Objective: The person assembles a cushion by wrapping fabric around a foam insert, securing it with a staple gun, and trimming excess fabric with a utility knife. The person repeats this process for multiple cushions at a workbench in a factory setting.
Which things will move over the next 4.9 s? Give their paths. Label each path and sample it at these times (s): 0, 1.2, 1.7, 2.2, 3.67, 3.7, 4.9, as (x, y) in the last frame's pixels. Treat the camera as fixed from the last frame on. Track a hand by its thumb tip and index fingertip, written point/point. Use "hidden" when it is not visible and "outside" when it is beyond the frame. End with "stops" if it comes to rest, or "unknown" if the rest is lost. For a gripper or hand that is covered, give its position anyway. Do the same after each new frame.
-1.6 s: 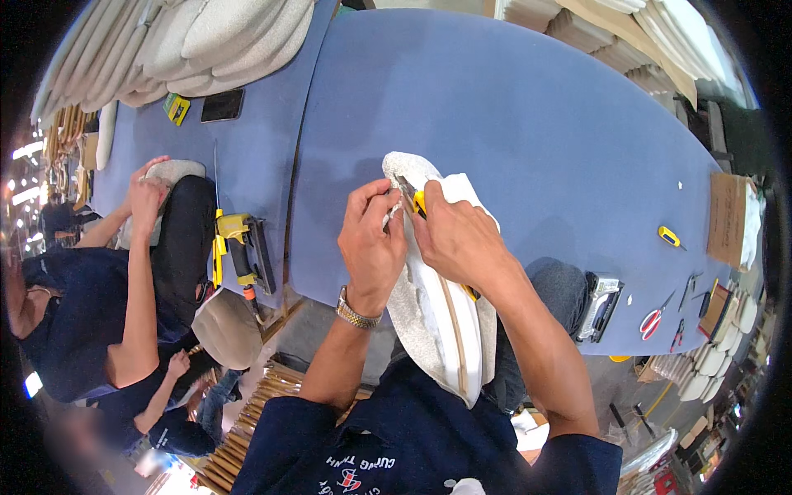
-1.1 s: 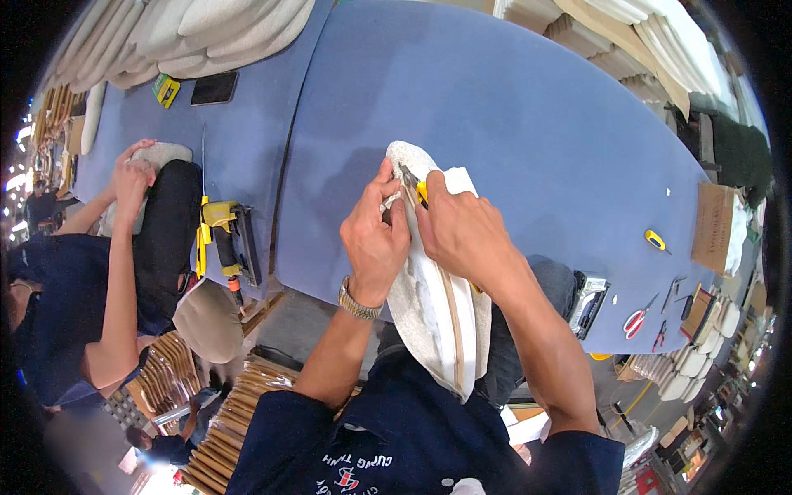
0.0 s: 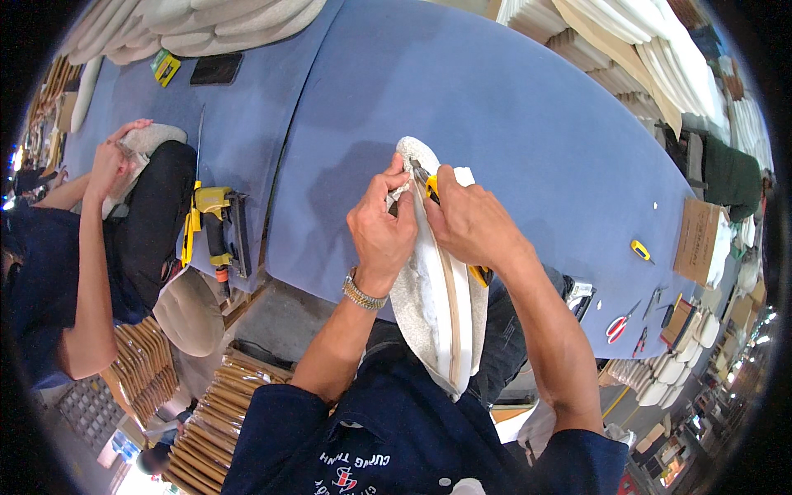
beige fabric-covered foam cushion: (438, 287) (442, 280) (439, 291) (438, 277) (422, 270) (423, 271) (382, 290)
yellow utility knife: (436, 198) (462, 195) (578, 248) (566, 243) stops
beige fabric offcut: (397, 193) (394, 173) (409, 152) hidden hidden hidden hidden
left hand: (407, 188)/(403, 177) (407, 167)/(406, 161) (436, 168)/(440, 161) (529, 313)/(537, 300) (393, 137)/(394, 151) (394, 136)/(395, 150) (277, 212)/(287, 220)
right hand: (429, 202)/(447, 193) (445, 191)/(461, 185) (584, 227)/(589, 225) (540, 308)/(542, 294) (642, 202)/(646, 199) (642, 202)/(645, 201) (564, 300)/(578, 298)

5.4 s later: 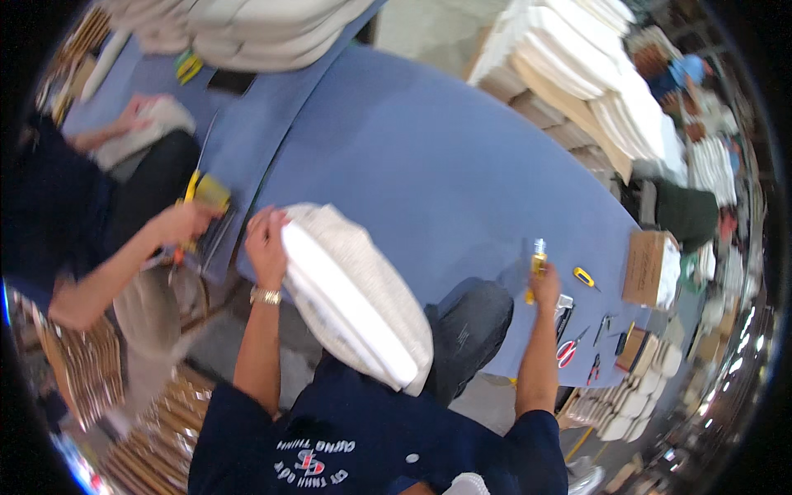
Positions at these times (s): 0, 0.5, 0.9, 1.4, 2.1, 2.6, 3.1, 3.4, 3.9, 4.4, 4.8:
beige fabric-covered foam cushion: (353, 297) (350, 293) (346, 296) (362, 299) (396, 266) (367, 274) (374, 259) (399, 270) (406, 276) (409, 272) (403, 266)
left hand: (273, 214)/(282, 218) (266, 253)/(276, 260) (288, 223)/(284, 230) (269, 241)/(275, 237) (404, 291)/(382, 251) (434, 263)/(432, 218) (292, 278)/(273, 266) (311, 258)/(318, 261) (331, 289)/(323, 273) (310, 278)/(303, 270) (296, 272)/(294, 262)
right hand: (529, 272)/(543, 265) (396, 313)/(408, 293) (453, 337)/(462, 325) (506, 318)/(497, 303) (490, 223)/(471, 222) (478, 211)/(462, 207) (484, 215)/(461, 216) (502, 251)/(493, 249) (485, 293)/(494, 265) (479, 299)/(468, 300) (472, 287)/(458, 285)

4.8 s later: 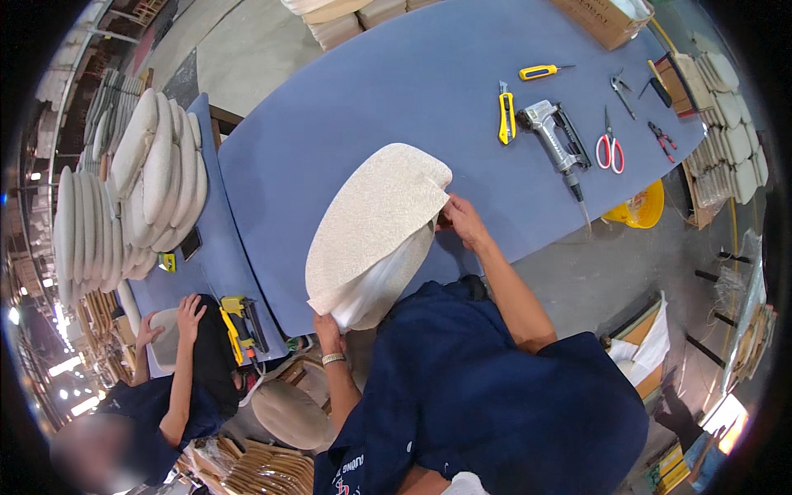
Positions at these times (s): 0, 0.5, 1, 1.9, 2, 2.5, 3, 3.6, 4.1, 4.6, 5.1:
beige fabric-covered foam cushion: (376, 233) (368, 237) (404, 289) (405, 269) (404, 269) (403, 268) (413, 256) (412, 245) (396, 254) (393, 270) (392, 268)
left hand: (325, 302)/(324, 297) (311, 306)/(322, 307) (351, 334)/(346, 315) (453, 281)/(432, 223) (452, 277)/(433, 223) (434, 275)/(439, 222) (422, 254)/(424, 200) (420, 255)/(423, 209) (435, 262)/(426, 221) (435, 269)/(429, 218) (432, 269)/(434, 218)
right hand: (437, 194)/(430, 204) (428, 194)/(426, 210) (455, 251)/(448, 263) (449, 245)/(465, 258) (456, 237)/(465, 256) (464, 247)/(463, 265) (440, 231)/(437, 252) (435, 231)/(437, 251) (442, 236)/(453, 237) (469, 243)/(444, 210) (460, 247)/(452, 220)

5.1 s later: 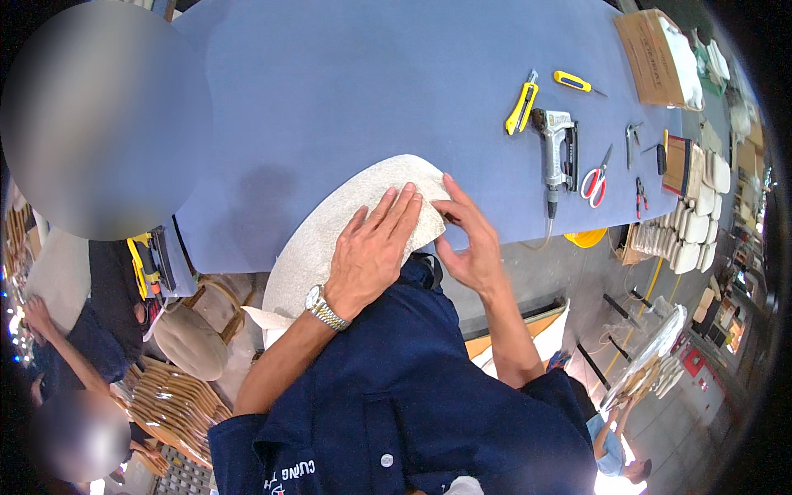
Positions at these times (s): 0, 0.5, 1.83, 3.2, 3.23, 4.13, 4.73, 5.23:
beige fabric-covered foam cushion: (346, 238) (358, 234) (362, 231) (349, 256) (342, 256) (365, 246) (354, 241) (358, 241)
silver pneumatic staple gun: (557, 151) (557, 151) (557, 151) (557, 151) (557, 151) (555, 144) (546, 192) (471, 255)
left hand: (391, 247)/(417, 195) (390, 244)/(421, 197) (401, 244)/(430, 202) (401, 199)/(398, 146) (397, 196)/(394, 145) (415, 204)/(404, 156) (421, 211)/(415, 163) (412, 216)/(417, 163)
right hand: (433, 236)/(437, 205) (422, 225)/(435, 233) (427, 214)/(414, 225) (421, 191)/(404, 209) (419, 188)/(402, 206) (532, 162)/(554, 154) (539, 189)/(546, 176) (455, 267)/(465, 221)

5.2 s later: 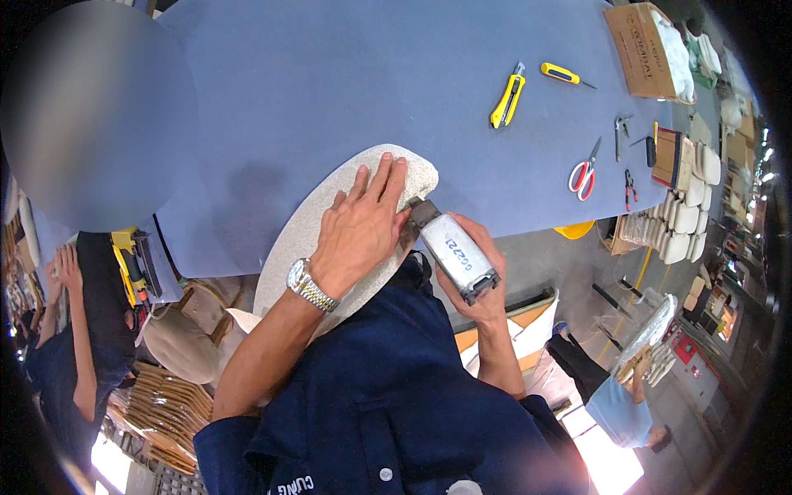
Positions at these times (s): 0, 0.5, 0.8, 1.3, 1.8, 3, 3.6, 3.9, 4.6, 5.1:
beige fabric-covered foam cushion: (340, 241) (340, 234) (337, 232) (336, 224) (330, 229) (318, 249) (355, 228) (338, 249) (341, 157) (320, 174)
silver pneumatic staple gun: (455, 254) (458, 253) (459, 250) (457, 248) (459, 244) (472, 218) (480, 208) (437, 231) stops
left hand: (395, 214)/(399, 160) (397, 220)/(401, 161) (394, 222)/(400, 160) (396, 216)/(398, 159) (396, 217)/(393, 155) (415, 197)/(418, 149) (367, 227)/(346, 178) (256, 282)/(250, 270) (286, 202)/(285, 195) (282, 202)/(286, 194)
right hand: (439, 266)/(450, 219) (441, 261)/(449, 218) (438, 255)/(446, 213) (437, 254)/(441, 208) (430, 249)/(441, 203) (450, 233)/(461, 199) (467, 159)/(480, 137) (445, 121)/(414, 125) (355, 99)/(350, 68) (316, 237)/(313, 225)

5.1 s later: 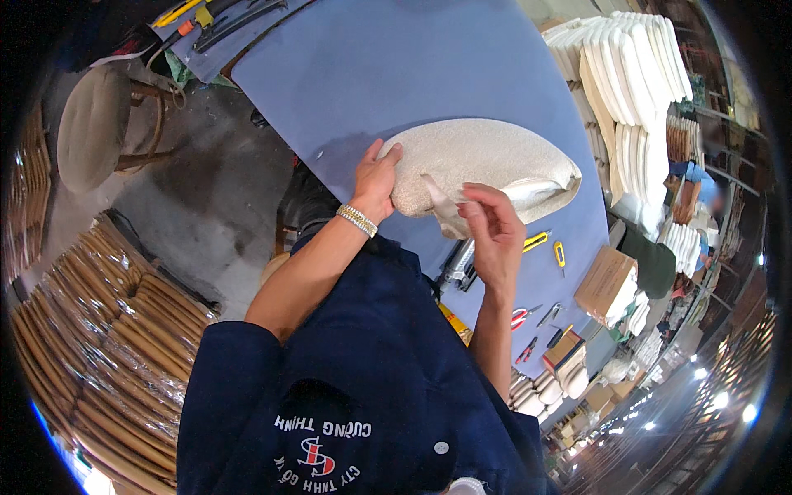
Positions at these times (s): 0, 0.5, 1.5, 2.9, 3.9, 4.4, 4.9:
beige fabric-covered foam cushion: (480, 173) (475, 183) (476, 161) (476, 170) (493, 150) stops
left hand: (401, 145)/(383, 141) (403, 161)/(384, 148) (421, 214)/(429, 183) (429, 231)/(434, 205) (432, 217)/(442, 193) (433, 220)/(433, 195) (429, 208)/(432, 158)
right hand: (471, 202)/(471, 193) (457, 219)/(435, 244) (448, 181)/(436, 211) (455, 200)/(438, 233) (462, 184)/(447, 214) (453, 186)/(446, 218) (445, 191)/(445, 210)

